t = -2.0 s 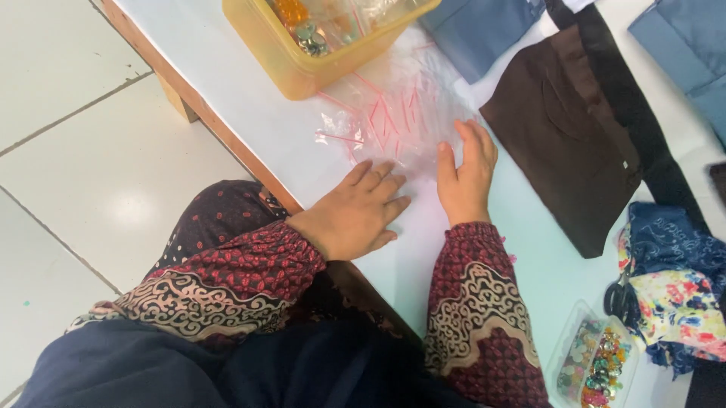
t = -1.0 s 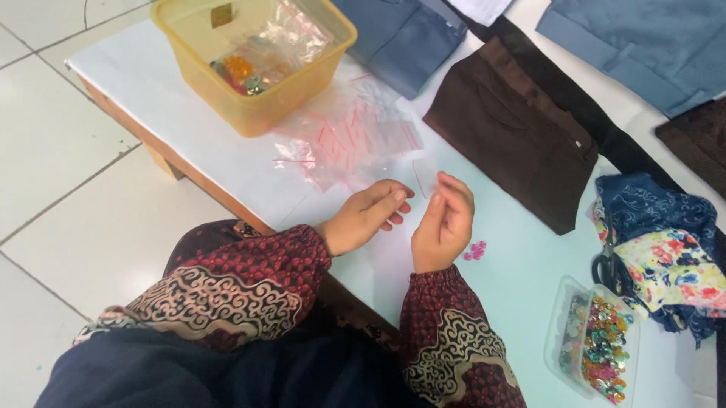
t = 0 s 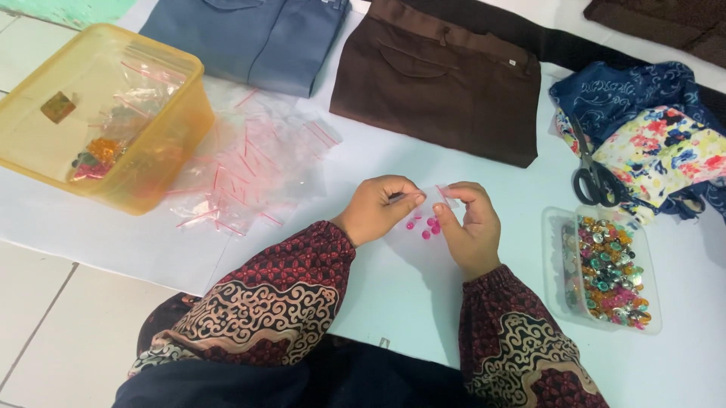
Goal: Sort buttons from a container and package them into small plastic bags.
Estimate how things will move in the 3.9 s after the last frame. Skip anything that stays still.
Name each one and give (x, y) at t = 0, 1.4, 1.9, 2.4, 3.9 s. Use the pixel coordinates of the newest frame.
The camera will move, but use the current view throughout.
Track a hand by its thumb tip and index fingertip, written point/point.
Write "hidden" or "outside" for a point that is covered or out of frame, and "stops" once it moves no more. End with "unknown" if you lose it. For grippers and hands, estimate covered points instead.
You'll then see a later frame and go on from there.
small clear zip bag with red stripe: (433, 209) (429, 207) (436, 193) (440, 202) (371, 144)
left hand: (419, 197)/(423, 199) (420, 210)/(419, 204) (412, 187)/(414, 158) (428, 218)/(448, 174) (381, 154)/(371, 125)
right hand: (437, 206)/(445, 195) (435, 207)/(442, 208) (458, 194)/(458, 200) (445, 200)/(445, 210) (458, 208)/(446, 201)

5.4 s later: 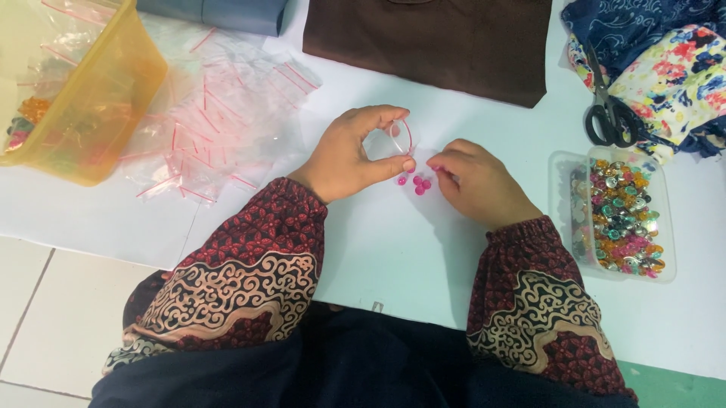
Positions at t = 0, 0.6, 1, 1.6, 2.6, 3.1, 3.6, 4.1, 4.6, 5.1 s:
small clear zip bag with red stripe: (391, 141) (401, 166) (408, 168) (375, 130) (371, 136) (378, 140) (388, 146) (400, 162) (374, 143) (373, 141)
left hand: (411, 163)/(405, 115) (421, 193)/(421, 146) (415, 187)/(428, 146) (379, 117)/(389, 91) (379, 136)/(392, 101) (394, 138)/(399, 112) (406, 164)/(408, 129) (413, 185)/(418, 150) (374, 156)/(394, 117) (369, 118)/(392, 97)
right hand: (440, 172)/(430, 169) (446, 156)/(436, 153) (421, 192)/(411, 185) (421, 196)/(420, 198) (440, 158)/(432, 151) (412, 185)/(405, 168) (423, 182)/(416, 179) (435, 166)/(430, 159) (433, 156)/(426, 148) (397, 185)/(390, 170)

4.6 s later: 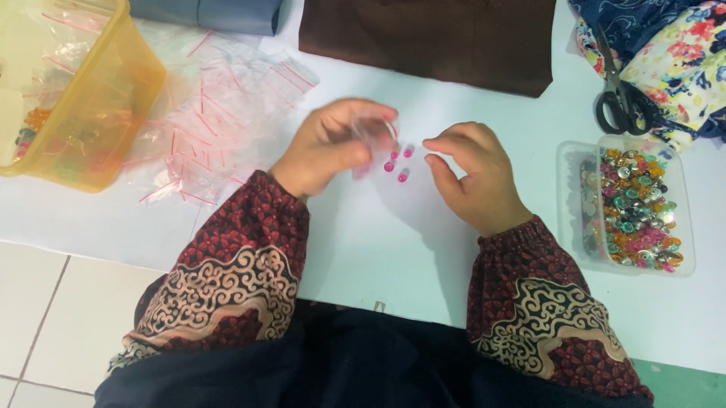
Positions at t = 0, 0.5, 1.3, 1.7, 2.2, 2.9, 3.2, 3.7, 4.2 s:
small clear zip bag with red stripe: (372, 142) (371, 139) (387, 141) (397, 166) (354, 124) (381, 153) (390, 167) (389, 160) (387, 177)
left hand: (371, 155)/(393, 113) (365, 116)/(390, 93) (401, 171)/(407, 125) (414, 190)/(421, 148) (362, 120)/(369, 85) (400, 171)/(407, 131) (409, 193)/(418, 149) (409, 184)/(413, 138) (404, 152)/(412, 139)
right hand: (435, 152)/(427, 145) (400, 183)/(392, 167) (429, 161)/(422, 162) (425, 170)/(424, 161) (400, 175)/(368, 166) (442, 148)/(434, 146) (424, 161)/(413, 160) (414, 174)/(406, 150) (422, 172)/(415, 171)

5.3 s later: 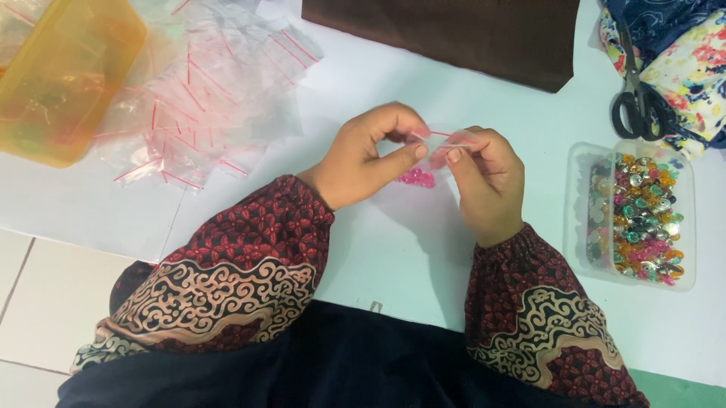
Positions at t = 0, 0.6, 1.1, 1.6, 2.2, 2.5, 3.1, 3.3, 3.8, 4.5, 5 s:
small clear zip bag with red stripe: (429, 159) (432, 147) (429, 148) (436, 145) (447, 139) (475, 134) (455, 120) (452, 120) (443, 136) (448, 117) (453, 113)
left hand: (424, 150)/(422, 144) (395, 294)/(474, 312) (321, 262)/(360, 264) (314, 268)/(347, 260) (406, 284)/(471, 233) (469, 107)/(465, 70) (437, 120)/(437, 119) (436, 115)/(436, 115) (426, 119)/(435, 116) (419, 120)/(428, 118) (416, 125)/(433, 110)
right hand: (452, 149)/(448, 155) (456, 139)/(451, 150) (454, 143)/(451, 153) (460, 142)/(455, 149) (486, 132)/(481, 126) (510, 130)/(504, 125) (457, 130)/(450, 121) (453, 129)/(442, 136) (464, 129)/(453, 130) (465, 127)/(466, 109) (466, 128)/(472, 104)

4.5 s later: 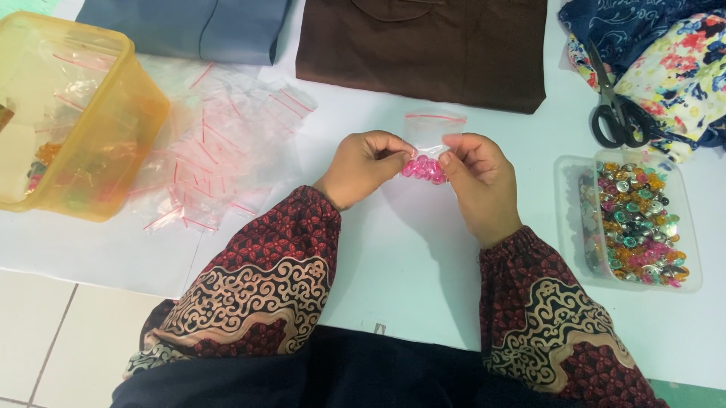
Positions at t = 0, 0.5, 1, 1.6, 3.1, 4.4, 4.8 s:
small clear zip bag with red stripe: (430, 150) (433, 145) (426, 142) (431, 139) (433, 149) (439, 175) (439, 180)
left hand: (404, 155)/(413, 152) (401, 160)/(415, 145) (417, 172)/(419, 158) (418, 173)/(415, 150) (422, 172)/(423, 157) (422, 171)/(425, 164) (422, 177)/(425, 168)
right hand: (446, 157)/(445, 141) (447, 158)/(450, 136) (434, 166)/(442, 137) (427, 173)/(435, 143) (434, 164)/(434, 154) (450, 180)/(448, 174) (448, 180)/(445, 177)

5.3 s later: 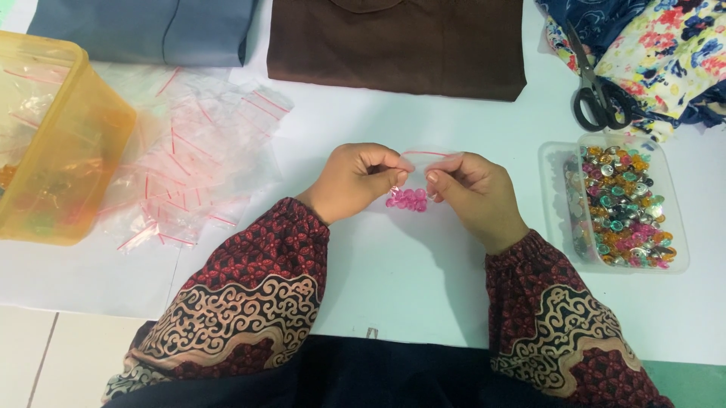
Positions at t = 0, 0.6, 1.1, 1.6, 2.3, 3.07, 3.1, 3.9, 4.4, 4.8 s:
small clear zip bag with red stripe: (417, 181) (410, 181) (414, 177) (415, 181) (405, 180) stops
left hand: (404, 174)/(409, 168) (401, 166)/(409, 155) (401, 159)/(409, 155) (402, 162)/(407, 164) (385, 151)/(390, 143) (386, 215)/(394, 192) (387, 217)/(393, 192) (375, 210)/(378, 197) (383, 207)/(388, 190) (378, 210)/(389, 194)
right hand: (432, 174)/(428, 176) (437, 172)/(434, 170) (443, 167)/(440, 164) (451, 167)/(448, 172) (446, 160)/(441, 149) (408, 214)/(407, 191) (408, 214)/(407, 191) (413, 231)/(418, 200) (416, 233)/(419, 200) (416, 230)/(418, 182)

